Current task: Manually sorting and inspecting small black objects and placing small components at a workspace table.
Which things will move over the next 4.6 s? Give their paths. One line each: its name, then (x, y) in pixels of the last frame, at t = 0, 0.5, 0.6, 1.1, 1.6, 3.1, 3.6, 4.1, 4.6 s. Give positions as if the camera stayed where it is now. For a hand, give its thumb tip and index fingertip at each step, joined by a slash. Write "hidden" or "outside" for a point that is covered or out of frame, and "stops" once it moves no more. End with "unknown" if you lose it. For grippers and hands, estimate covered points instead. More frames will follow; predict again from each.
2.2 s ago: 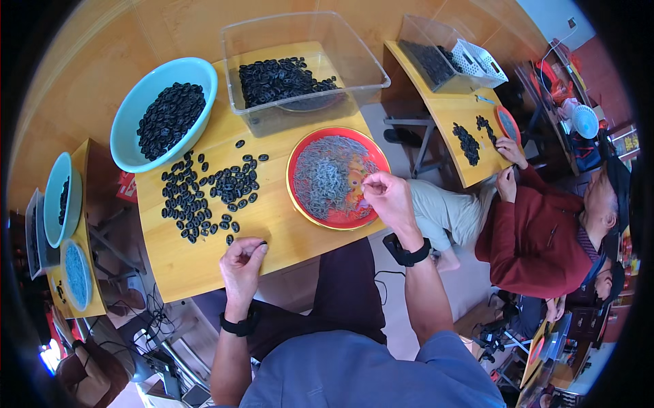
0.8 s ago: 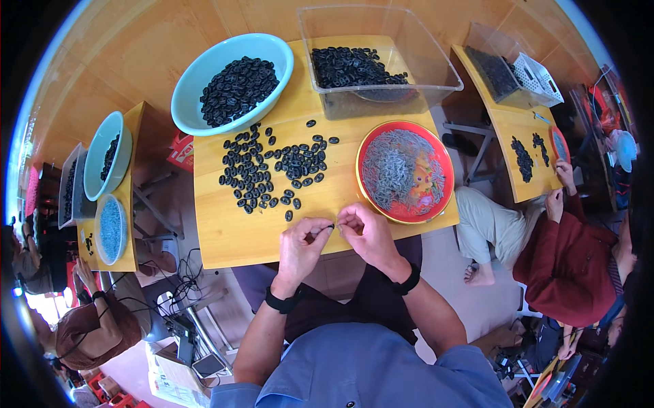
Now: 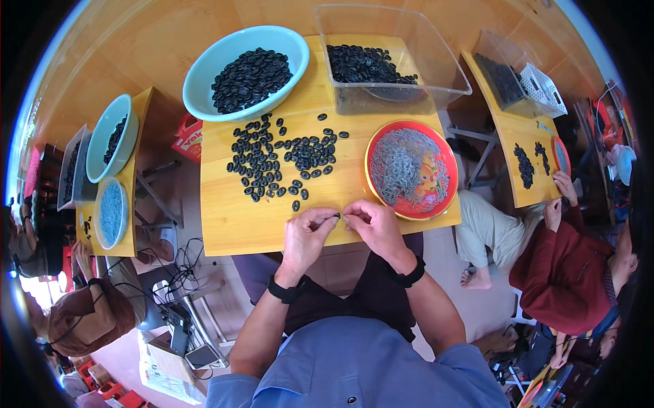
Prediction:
black oval plastic shell: (295, 206) (295, 206) (295, 206) (308, 211) (337, 205) stops
small black plastic plunger: (337, 215) (298, 214) (279, 214) (300, 204) hidden (318, 204) (325, 205) stops
left hand: (335, 220)/(333, 213) (296, 219)/(295, 213) (279, 219)/(276, 212) (300, 208)/(297, 202) unknown
right hand: (346, 218)/(346, 214) (338, 210)/(336, 201) (316, 210)/(318, 202) (314, 211)/(315, 205) (342, 205)/(333, 199) (337, 212)/(336, 201) stops

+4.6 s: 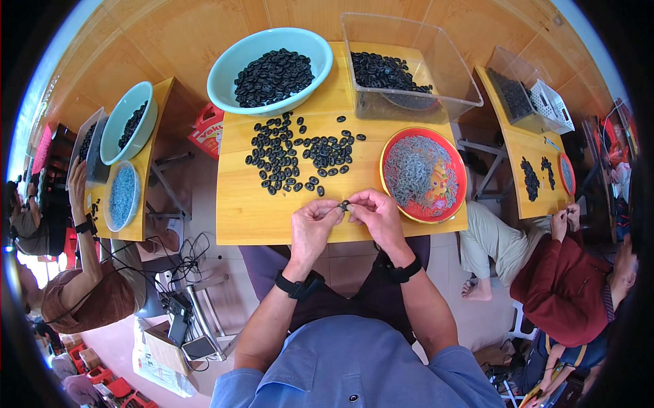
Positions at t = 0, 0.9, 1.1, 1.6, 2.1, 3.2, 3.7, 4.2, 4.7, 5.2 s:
black oval plastic shell: (345, 204) (342, 219) (344, 220) (344, 216) (248, 48) hidden hidden hidden hidden hidden
small black plastic plunger: hidden hidden hidden hidden hidden hidden (306, 197) (314, 197) (315, 199) (320, 197)
tiny metal spring: hidden hidden hidden hidden hidden hidden hidden hidden (439, 185) (334, 195)
left hand: (339, 208)/(337, 205) (344, 228)/(343, 213) (343, 225)/(341, 215) (342, 220)/(335, 216) (267, 94)/(263, 80) (282, 191)/(275, 187) (306, 198)/(302, 198) (314, 199)/(310, 191) (314, 202)/(312, 195) (318, 201)/(316, 192)
right hand: (351, 207)/(350, 201) (346, 217)/(348, 208) (345, 214)/(350, 208) (346, 214)/(350, 212) (346, 212)/(347, 211) (337, 218)/(339, 215) (356, 229)/(356, 225) (441, 185)/(437, 182) (444, 186)/(442, 185) (339, 201)/(336, 196)

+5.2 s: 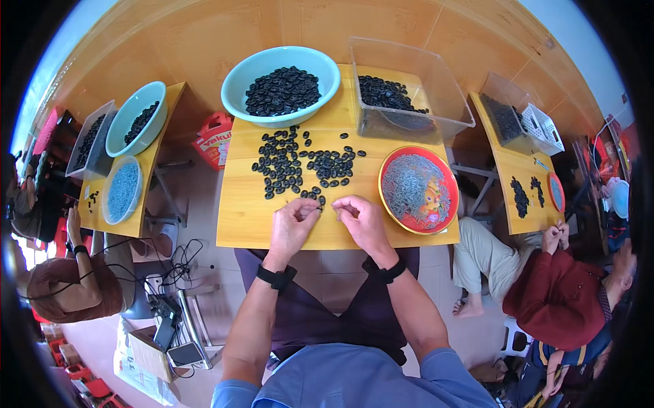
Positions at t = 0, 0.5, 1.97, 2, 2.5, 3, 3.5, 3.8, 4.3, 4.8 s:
black oval plastic shell: (322, 200) (322, 200) (322, 200) (322, 200) (322, 200) (331, 210) stops
small black plastic plunger: (320, 208) (324, 211) (323, 210) (322, 209) (309, 199) (319, 202) (321, 206) stops

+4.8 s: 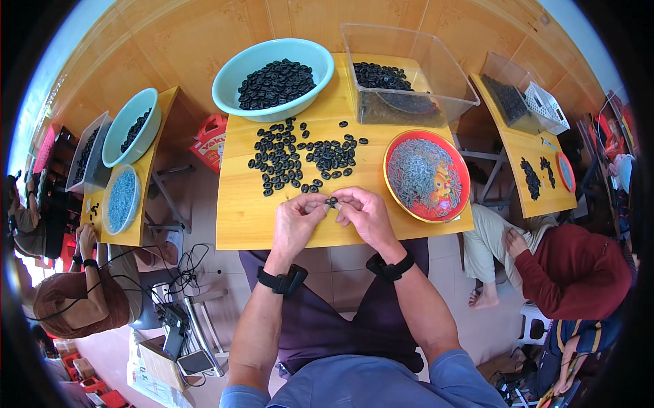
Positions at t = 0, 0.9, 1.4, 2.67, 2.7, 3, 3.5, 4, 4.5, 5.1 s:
black oval plastic shell: (333, 201) (333, 200) (332, 208) (327, 216) (328, 215) (330, 215) (330, 215) (306, 112) hidden hidden
left hand: (326, 207)/(326, 200) (328, 206)/(325, 201) (333, 214)/(329, 203) (329, 221)/(325, 212) (329, 222)/(325, 213) (334, 221)/(330, 213) (332, 218)/(326, 209) (299, 191)/(297, 184) (296, 196)/(292, 185) (329, 207)/(329, 198)
right hand: (341, 206)/(334, 196) (341, 203)/(336, 197) (341, 203)/(337, 193) (332, 212)/(333, 205) (332, 213)/(333, 206) (335, 214)/(338, 208) (333, 212)/(336, 208) (347, 128)/(341, 119) (321, 199)/(315, 187) (337, 176)/(331, 154)

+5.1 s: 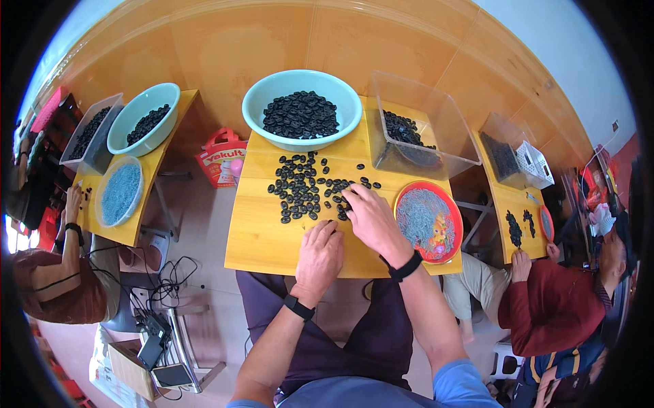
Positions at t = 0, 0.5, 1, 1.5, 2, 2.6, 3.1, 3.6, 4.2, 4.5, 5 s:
tiny metal spring: hidden hidden hidden hidden hidden hidden (423, 242) (367, 254) (345, 245) stops
left hand: (339, 241)/(341, 233) (336, 241)/(335, 232) (339, 244)/(340, 238) (353, 253)/(355, 234) (345, 250)/(347, 243) (341, 246)/(344, 240) (340, 245)/(341, 237) (343, 245)/(341, 234) (339, 246)/(336, 243) stops
right hand: (350, 214)/(347, 193) (333, 207)/(334, 205) (363, 247)/(366, 245) (368, 270)/(371, 269) (440, 249)/(442, 248) (418, 243)/(420, 243) (427, 246)/(427, 244) (370, 258)/(373, 255) (351, 248)/(351, 244) stops

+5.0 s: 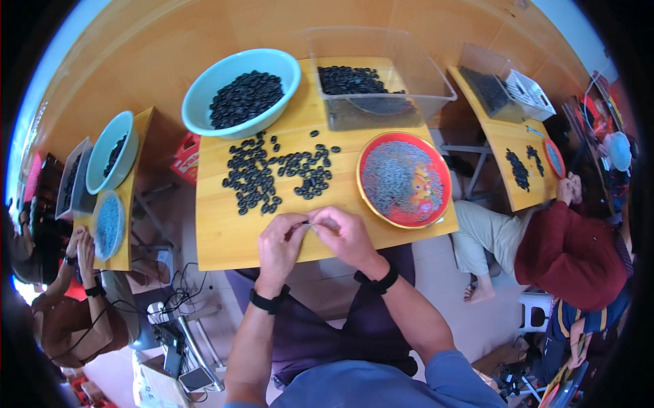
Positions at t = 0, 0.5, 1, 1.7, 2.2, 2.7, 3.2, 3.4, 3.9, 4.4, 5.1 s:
small black plastic plunger: (306, 223) (304, 220) (307, 222) (308, 223) (307, 221) (307, 220) (298, 211) (299, 214) (298, 215) (311, 215) (312, 216)
left hand: (305, 226)/(303, 219) (300, 223)/(296, 219) (303, 225)/(301, 219) (305, 227)/(302, 222) (302, 224)/(301, 220) (305, 223)/(303, 218) (294, 216)/(292, 211) (294, 218)/(292, 211) (295, 218)/(294, 213) (308, 218)/(306, 211) (309, 218)/(308, 212)
right hand: (317, 227)/(315, 223) (321, 217)/(323, 214) (317, 224)/(322, 222) (317, 224)/(321, 223) (316, 225)/(320, 222) (318, 224)/(316, 217) (330, 215)/(325, 202) (321, 217)/(321, 206) (325, 215)/(325, 208) (328, 210)/(323, 205) (324, 215)/(321, 209)

